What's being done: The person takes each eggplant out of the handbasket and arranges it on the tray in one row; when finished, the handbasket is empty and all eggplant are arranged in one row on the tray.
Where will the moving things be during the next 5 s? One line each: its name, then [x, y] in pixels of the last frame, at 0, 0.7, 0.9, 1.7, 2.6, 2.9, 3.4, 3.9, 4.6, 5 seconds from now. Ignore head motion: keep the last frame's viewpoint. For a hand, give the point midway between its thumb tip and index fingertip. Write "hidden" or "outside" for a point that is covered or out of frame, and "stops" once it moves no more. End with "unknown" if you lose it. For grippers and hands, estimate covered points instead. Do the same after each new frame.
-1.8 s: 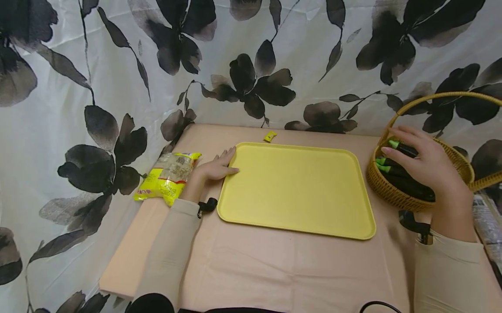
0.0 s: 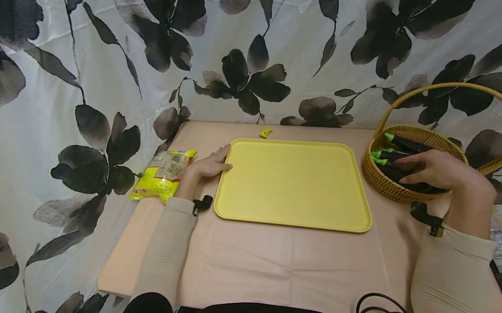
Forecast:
dark purple eggplant with green stem: [405, 163] [404, 164] [404, 167] [345, 150] [294, 162] [281, 164] [264, 174] [256, 176] [246, 175] [243, 175]
right hand: [401, 174] [401, 175] [405, 172] [340, 148] [289, 161] [275, 164] [257, 174] [247, 174] [239, 172] [236, 171]

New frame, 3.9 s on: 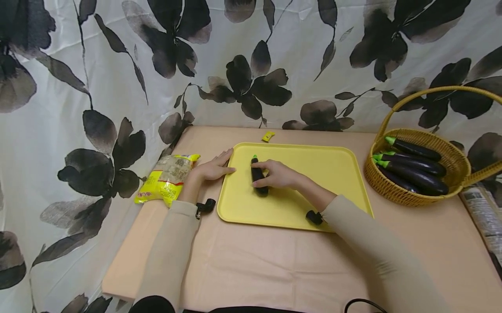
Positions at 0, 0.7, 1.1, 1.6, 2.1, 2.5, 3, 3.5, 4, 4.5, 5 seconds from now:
dark purple eggplant with green stem: [259, 177] [248, 177] stops
right hand: [250, 175] [242, 173] [239, 173] [242, 170] [249, 168] [293, 166] [342, 150] [374, 147] [392, 152] [402, 161] [404, 166]

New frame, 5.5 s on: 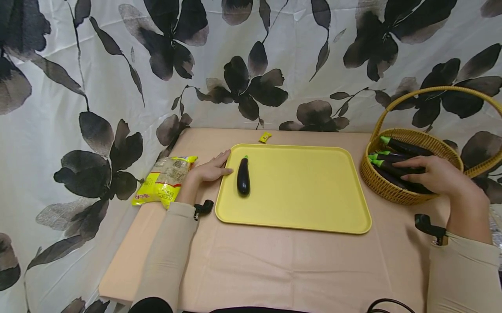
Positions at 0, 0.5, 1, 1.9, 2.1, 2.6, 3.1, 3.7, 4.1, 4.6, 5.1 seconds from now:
dark purple eggplant with green stem: [407, 174] [407, 174] [404, 172] [380, 150] [370, 154] [345, 159] [326, 163] [296, 167] [283, 169] [278, 177] [271, 179]
right hand: [401, 173] [401, 172] [400, 166] [375, 147] [365, 148] [339, 155] [318, 160] [286, 164] [272, 166] [268, 174] [262, 175]

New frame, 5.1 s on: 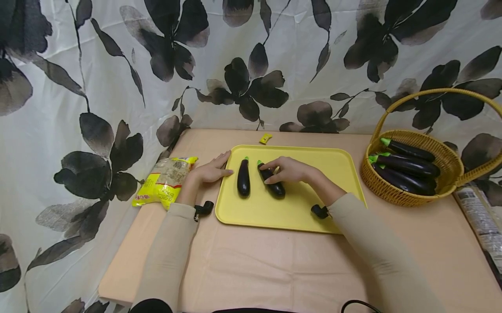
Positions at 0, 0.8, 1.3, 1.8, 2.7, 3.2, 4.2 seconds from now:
dark purple eggplant with green stem: [271, 180] [260, 177] stops
right hand: [262, 176] [251, 170] [249, 171] [252, 168] [303, 153] [339, 140] [387, 142]

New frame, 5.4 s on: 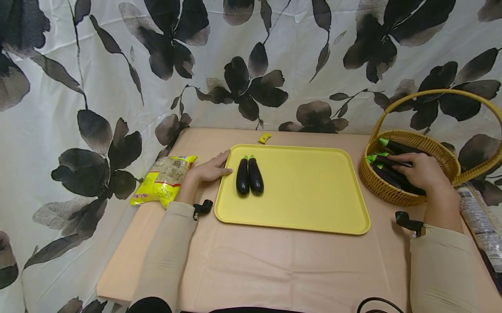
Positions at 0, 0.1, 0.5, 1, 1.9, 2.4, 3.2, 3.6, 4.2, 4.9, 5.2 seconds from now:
dark purple eggplant with green stem: [403, 165] [403, 165] [402, 163] [399, 152] [352, 158] [332, 164] [313, 181] [304, 180] [284, 174] [270, 175] [268, 175]
right hand: [393, 162] [393, 161] [396, 157] [393, 148] [350, 150] [327, 156] [306, 176] [298, 178] [280, 174] [264, 174] [263, 173]

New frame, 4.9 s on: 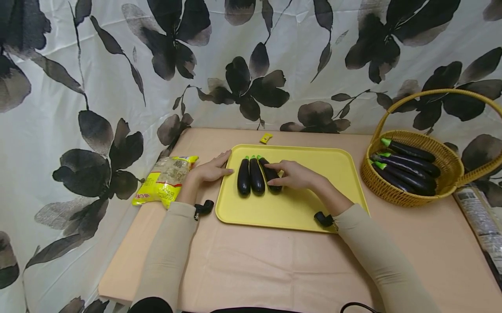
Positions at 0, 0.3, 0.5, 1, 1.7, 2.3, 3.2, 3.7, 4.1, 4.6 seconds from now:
right hand: [265, 175] [264, 174] [265, 175] [265, 176] [278, 170] [326, 147] [375, 142] [385, 150] [386, 157] [388, 164]

